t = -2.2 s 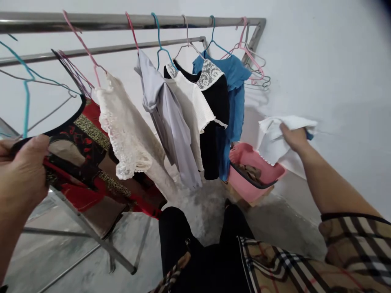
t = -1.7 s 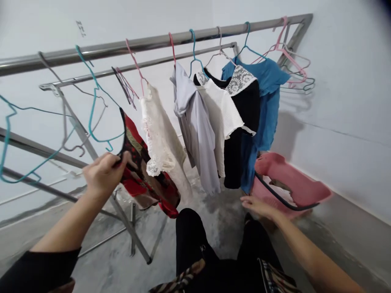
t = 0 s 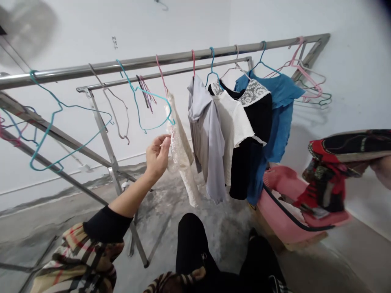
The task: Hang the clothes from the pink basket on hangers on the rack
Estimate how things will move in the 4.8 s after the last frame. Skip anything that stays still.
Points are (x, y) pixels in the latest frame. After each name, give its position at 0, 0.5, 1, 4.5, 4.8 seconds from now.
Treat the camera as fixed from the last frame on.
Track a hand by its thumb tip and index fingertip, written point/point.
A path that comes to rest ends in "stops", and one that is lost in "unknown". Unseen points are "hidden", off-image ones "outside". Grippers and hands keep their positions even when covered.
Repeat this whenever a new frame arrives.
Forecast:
cream lace top: (181, 151) (184, 150) (190, 153) (175, 142) (182, 142)
pink plastic hanger: (165, 85) (165, 85) (165, 89) (158, 103) (158, 103)
left hand: (168, 137)/(169, 139) (173, 125)/(172, 115) (178, 111)/(174, 114) (163, 142)/(164, 138) (172, 137)/(168, 133)

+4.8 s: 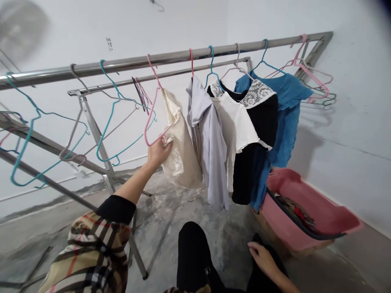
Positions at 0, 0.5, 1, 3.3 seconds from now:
cream lace top: (180, 146) (184, 156) (179, 170) (297, 191)
pink plastic hanger: (156, 112) (156, 112) (173, 73) (166, 108)
left hand: (170, 142)/(166, 138) (178, 143)/(174, 134) (158, 150)/(159, 144) (210, 82)/(209, 97)
right hand: (248, 246)/(244, 247) (170, 157)/(172, 119) (174, 12)/(159, 49) (262, 187)/(261, 186)

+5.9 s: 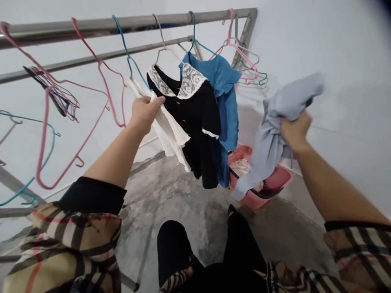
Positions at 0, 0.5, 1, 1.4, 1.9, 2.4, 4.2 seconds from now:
lavender shirt: (278, 130) (246, 180) stops
white ribbed short-sleeve top: hidden (172, 141) (158, 154) (150, 158) (155, 188) (235, 222) (262, 156)
black blouse with lace collar: (197, 122) (197, 122) (197, 122) (197, 122) (197, 122) (197, 122) (188, 141)

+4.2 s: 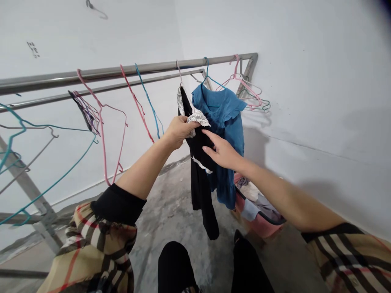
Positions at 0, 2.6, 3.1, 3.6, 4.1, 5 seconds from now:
black blouse with lace collar: (200, 159) (251, 175) stops
blue ruffled top: (227, 134) (220, 143) (215, 151) (209, 146) (212, 181) (198, 280)
left hand: (202, 123)/(197, 124) (215, 91)/(211, 96) (207, 88)/(205, 95) (209, 102)/(209, 103) (224, 164)/(223, 165) (213, 248)/(211, 239)
right hand: (205, 148)/(201, 130) (242, 130)/(239, 128) (219, 101)/(215, 95) (215, 108)/(211, 107) (216, 156)/(216, 159) (252, 266)/(230, 230)

